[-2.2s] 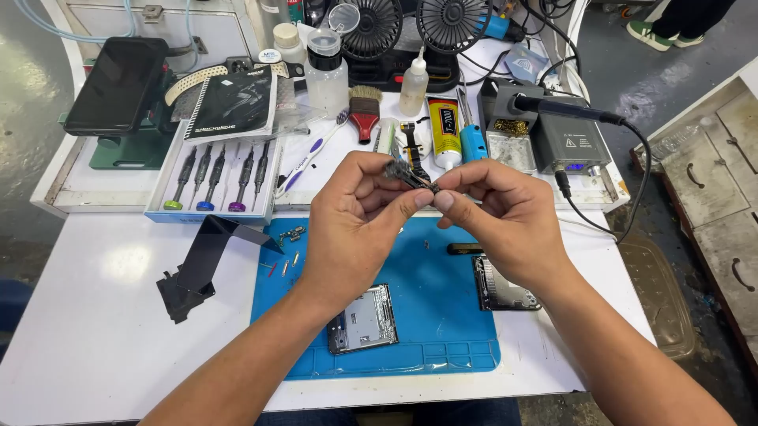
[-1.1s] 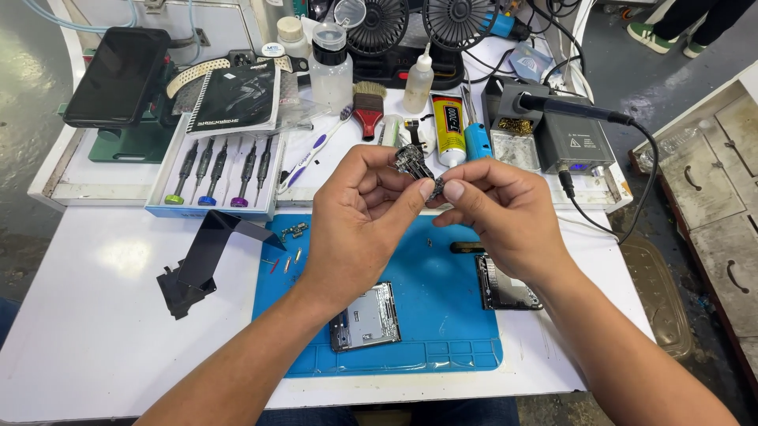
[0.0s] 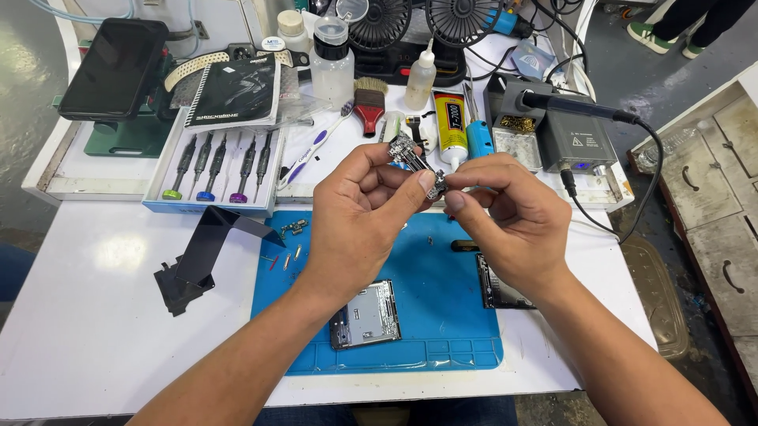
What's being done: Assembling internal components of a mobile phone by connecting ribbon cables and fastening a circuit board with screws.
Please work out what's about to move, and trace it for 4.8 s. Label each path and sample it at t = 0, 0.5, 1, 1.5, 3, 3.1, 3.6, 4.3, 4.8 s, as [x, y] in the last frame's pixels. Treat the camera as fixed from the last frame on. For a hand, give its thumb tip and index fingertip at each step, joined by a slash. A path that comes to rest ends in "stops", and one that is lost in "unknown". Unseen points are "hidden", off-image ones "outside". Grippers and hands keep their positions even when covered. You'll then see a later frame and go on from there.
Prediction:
metal phone hinge assembly: [416, 166] [421, 168] [428, 172] [428, 196] [430, 173] [432, 175] [438, 191] [441, 197] [444, 199]
left hand: [429, 180]/[411, 163] [432, 184]/[413, 161] [436, 189]/[425, 165] [441, 199]/[433, 190] [412, 164]/[420, 154] [417, 169]/[425, 153] [440, 194]/[449, 183] [438, 192]/[454, 187] [445, 196]/[459, 192]
right hand: [453, 197]/[452, 180] [453, 193]/[455, 188] [456, 195]/[466, 178] [461, 206]/[472, 189] [455, 171]/[447, 165] [461, 174]/[453, 165] [454, 193]/[455, 183] [457, 199]/[459, 191] [457, 202]/[461, 194]

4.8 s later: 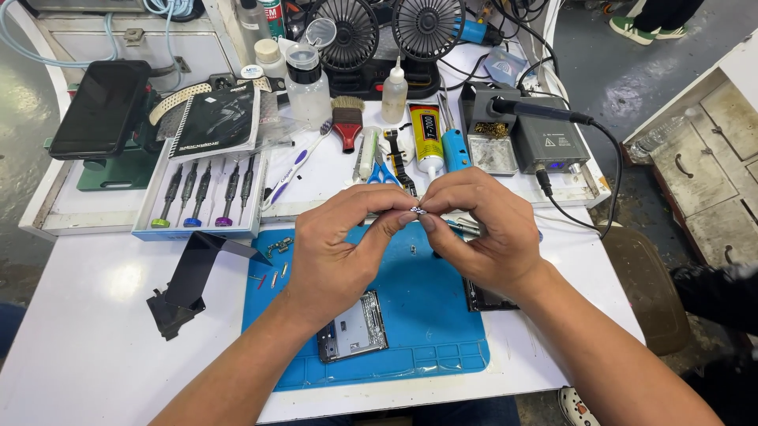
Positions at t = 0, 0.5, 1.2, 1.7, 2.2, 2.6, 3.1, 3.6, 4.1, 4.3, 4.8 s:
metal phone hinge assembly: [409, 212] [409, 211] [385, 202] [383, 204] [392, 183] [396, 184] [399, 181] stops
left hand: [409, 208]/[420, 204] [409, 207]/[420, 202] [399, 198]/[408, 185] [397, 206]/[402, 189] [399, 202]/[379, 168] [396, 204]/[382, 165] [400, 204]/[390, 170] [386, 190]/[400, 178] [390, 200]/[401, 183] [388, 198]/[399, 181] [389, 195]/[397, 177]
right hand: [422, 213]/[426, 205] [428, 213]/[428, 206] [429, 195]/[427, 186] [419, 200]/[416, 193] [415, 207]/[408, 200] [415, 219]/[412, 204] [418, 216]/[412, 202] [421, 211]/[417, 201] [419, 207]/[415, 199] [421, 207]/[415, 199] [422, 203]/[414, 191]

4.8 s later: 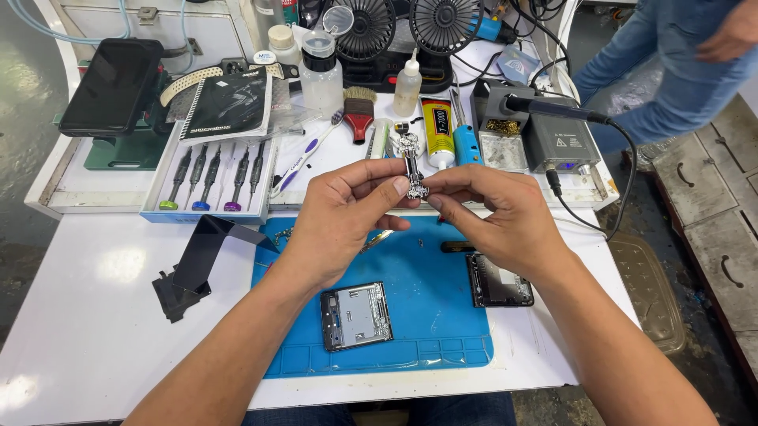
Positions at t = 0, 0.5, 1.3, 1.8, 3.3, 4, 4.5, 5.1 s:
metal phone hinge assembly: [412, 167] [412, 167] [408, 173] [416, 179] [423, 181] [416, 173] [423, 171] [384, 154]
left hand: [404, 185]/[411, 167] [409, 193]/[411, 168] [413, 194]/[406, 173] [414, 197]/[410, 181] [426, 203]/[425, 192] [422, 193]/[418, 183] [421, 196]/[419, 175] [395, 169]/[392, 152]
right hand: [436, 195]/[428, 182] [436, 201]/[436, 178] [436, 196]/[440, 168] [435, 201]/[430, 173] [447, 187]/[438, 195] [444, 185]/[434, 183] [441, 176]/[430, 184] [432, 237]/[424, 231]

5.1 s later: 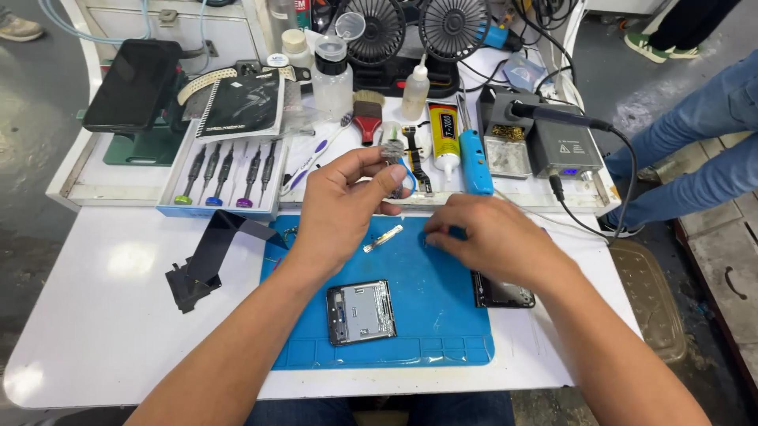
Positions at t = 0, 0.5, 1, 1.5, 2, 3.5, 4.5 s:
metal phone hinge assembly: [392, 155] [386, 167] [388, 180] [414, 168] stops
left hand: [403, 170]/[399, 154] [402, 173]/[400, 159] [413, 186]/[411, 173] [425, 193]/[426, 171] stops
right hand: [436, 237]/[428, 231] [436, 241]/[431, 236] [456, 185]/[452, 170] [445, 193]/[443, 175] stops

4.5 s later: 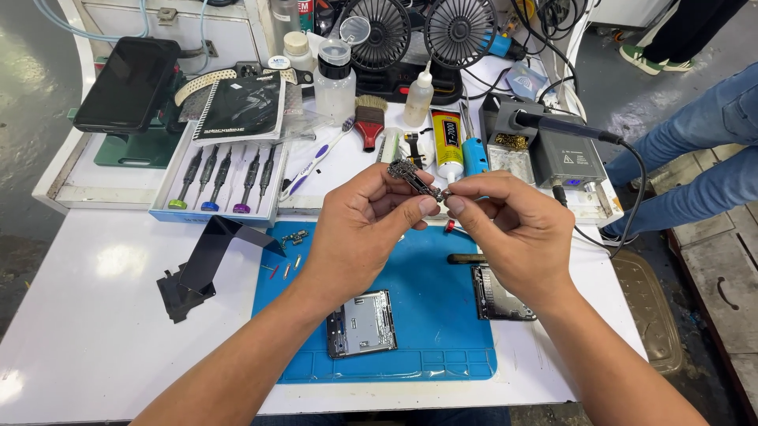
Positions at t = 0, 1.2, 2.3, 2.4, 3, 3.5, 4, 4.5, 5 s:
right hand: [452, 200]/[456, 185] [444, 204]/[444, 198] [454, 200]/[454, 186] [453, 202]/[453, 187] [454, 200]/[454, 182] [452, 204]/[453, 189] [451, 209]/[449, 192] [454, 208]/[453, 193] [463, 196]/[456, 173]

